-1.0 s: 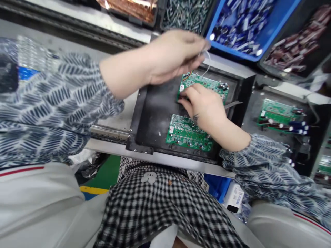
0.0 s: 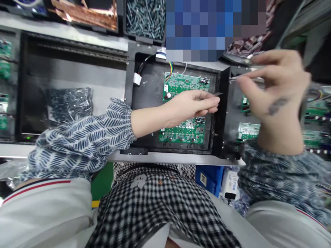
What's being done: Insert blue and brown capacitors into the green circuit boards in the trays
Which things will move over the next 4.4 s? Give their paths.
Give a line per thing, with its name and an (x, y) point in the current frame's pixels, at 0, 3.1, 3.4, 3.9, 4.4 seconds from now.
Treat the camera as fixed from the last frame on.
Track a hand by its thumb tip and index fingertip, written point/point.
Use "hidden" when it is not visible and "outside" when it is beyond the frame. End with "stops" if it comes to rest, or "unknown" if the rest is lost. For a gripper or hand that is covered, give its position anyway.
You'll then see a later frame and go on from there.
small dark capacitor: hidden hidden (213, 105) (224, 82) (208, 82)
right hand: (228, 84)/(227, 84) (210, 123)/(216, 103) (218, 106)/(213, 93) (217, 85)/(215, 86) (202, 83)/(207, 83)

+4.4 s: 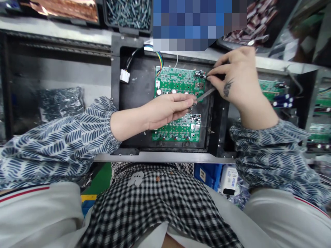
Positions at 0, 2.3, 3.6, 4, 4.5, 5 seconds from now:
copper strip: hidden hidden (166, 52) (159, 57) (165, 70) hidden
copper strip: hidden hidden (161, 36) (153, 39) (166, 49) (170, 41)
right hand: (199, 77)/(205, 77) (204, 121)/(200, 120) (177, 85)/(176, 89) (179, 83)/(176, 86) (172, 76)/(170, 77) (184, 91)/(176, 95)

